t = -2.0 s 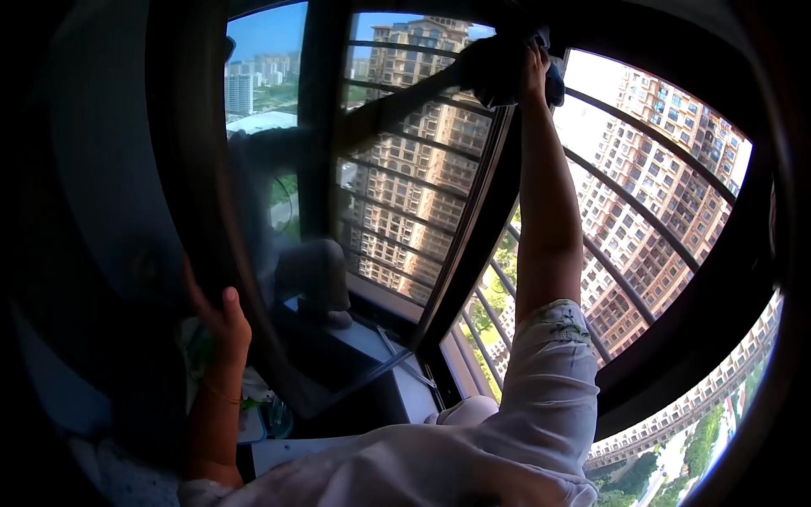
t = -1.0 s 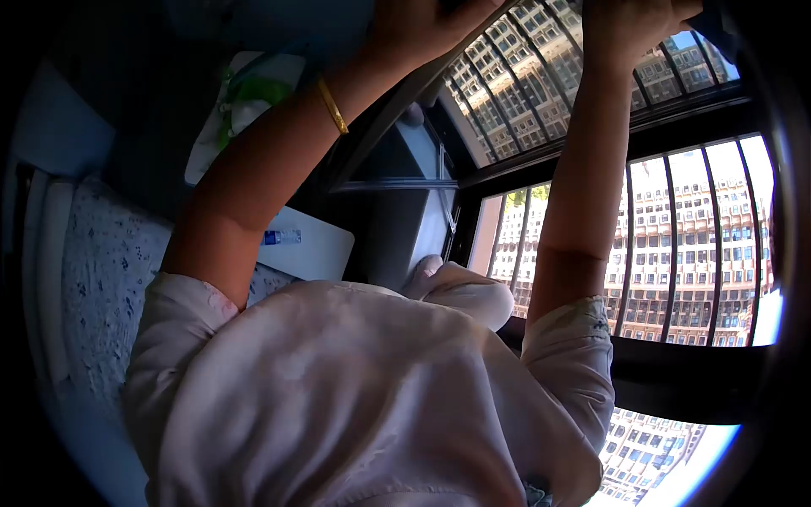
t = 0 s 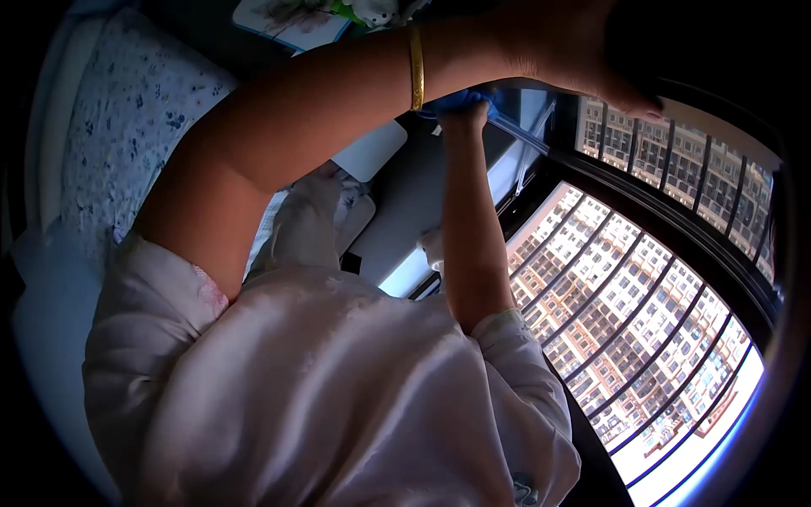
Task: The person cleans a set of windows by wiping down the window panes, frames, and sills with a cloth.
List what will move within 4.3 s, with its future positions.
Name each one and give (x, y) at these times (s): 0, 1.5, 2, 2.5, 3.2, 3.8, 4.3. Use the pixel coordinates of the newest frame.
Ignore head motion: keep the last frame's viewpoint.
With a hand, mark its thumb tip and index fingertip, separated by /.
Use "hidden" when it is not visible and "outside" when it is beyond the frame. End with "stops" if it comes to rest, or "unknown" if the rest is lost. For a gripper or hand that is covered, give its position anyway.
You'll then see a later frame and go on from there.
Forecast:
blue cleaning cloth: (459, 101) (437, 95) (536, 153) (491, 129) (621, 197) (654, 214) (613, 166)
dark-framed glass window sash: (634, 146) (563, 47) (570, 59) (584, 62) (609, 65) (587, 61) (584, 56)
left hand: (635, 110)/outside (593, 28)/outside (602, 16)/(623, 21) (606, 16)/(613, 20) (601, 21)/(605, 21) outside (535, 3)/outside
right hand: (489, 88)/(469, 71) (456, 95)/(446, 89) (540, 144)/(534, 149) (506, 133)/(500, 124) (618, 182)/(619, 192) (657, 200)/(658, 204) (620, 165)/(612, 162)

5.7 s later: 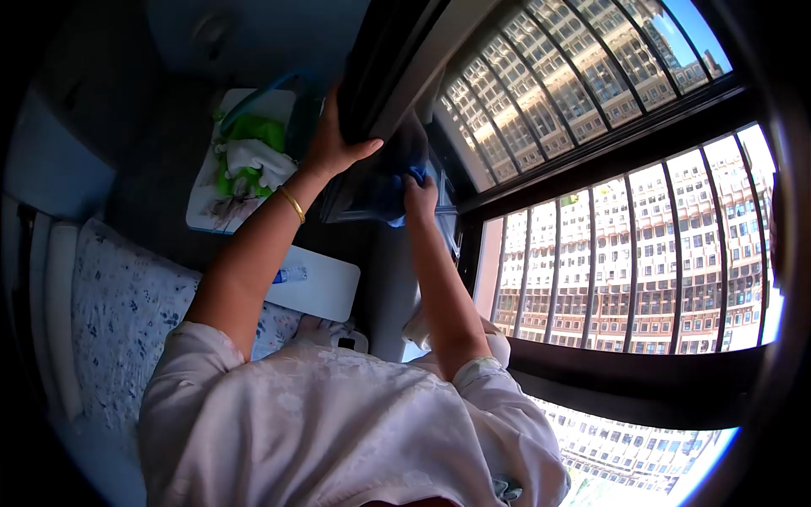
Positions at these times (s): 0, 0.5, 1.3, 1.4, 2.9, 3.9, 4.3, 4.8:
blue cleaning cloth: (411, 184) (558, 118) outside hidden (343, 72) (295, 205) (357, 43) (316, 173)
dark-framed glass window sash: (507, 101) (573, 79) (632, 75) (626, 44) (534, 97) (466, 112) (477, 92) (458, 111)
left hand: (382, 139)/(345, 76) (396, 122)/(347, 50) (458, 50)/outside (458, 46)/outside (276, 9)/(346, 10) (295, 171)/(286, 135) (350, 44)/(328, 23) (314, 162)/(304, 163)
right hand: (404, 176)/(413, 172) (538, 102)/(564, 116) outside unknown

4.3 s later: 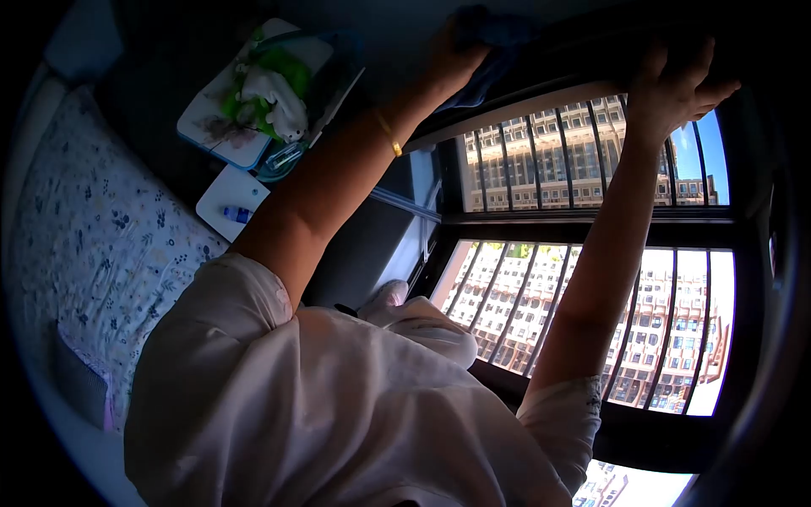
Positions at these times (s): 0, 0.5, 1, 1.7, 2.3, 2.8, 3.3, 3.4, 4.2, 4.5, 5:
blue cleaning cloth: (492, 48) (348, 131) (416, 101) (310, 167) (376, 115) (316, 189) (324, 191) (315, 189) (392, 163) (336, 156) (334, 160)
dark-framed glass window sash: (564, 139) (538, 144) (517, 139) (475, 155) (478, 153) (475, 162) (478, 157) (478, 157) (484, 150) (480, 146) (480, 142)
left hand: (489, 46)/(475, 17) (353, 120)/(339, 117) (414, 136)/(390, 108) (316, 159)/(305, 161) (357, 130)/(352, 117) (314, 174)/(315, 177) (313, 185)/(320, 184) (307, 181)/(315, 180) (382, 163)/(378, 160) (341, 156)/(338, 152) (335, 152)/(332, 151)
right hand: (646, 35)/(708, 40) (647, 29)/(695, 33) (671, 42)/(688, 43) (663, 32)/(705, 28) (650, 25)/(689, 15) (647, 30)/(682, 16) (671, 39)/(704, 28) (674, 39)/(707, 29) (655, 26)/(690, 14) (645, 22)/(681, 9) (639, 21)/(675, 7)

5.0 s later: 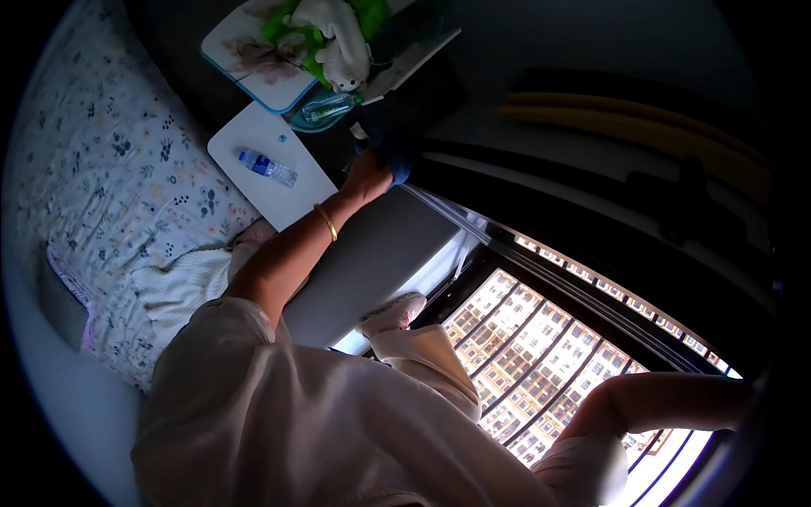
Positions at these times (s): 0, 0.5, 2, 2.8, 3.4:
blue cleaning cloth: (393, 162) (374, 160) (732, 384) hidden hidden
dark-framed glass window sash: (596, 234) (615, 254) (727, 414) hidden (741, 388)

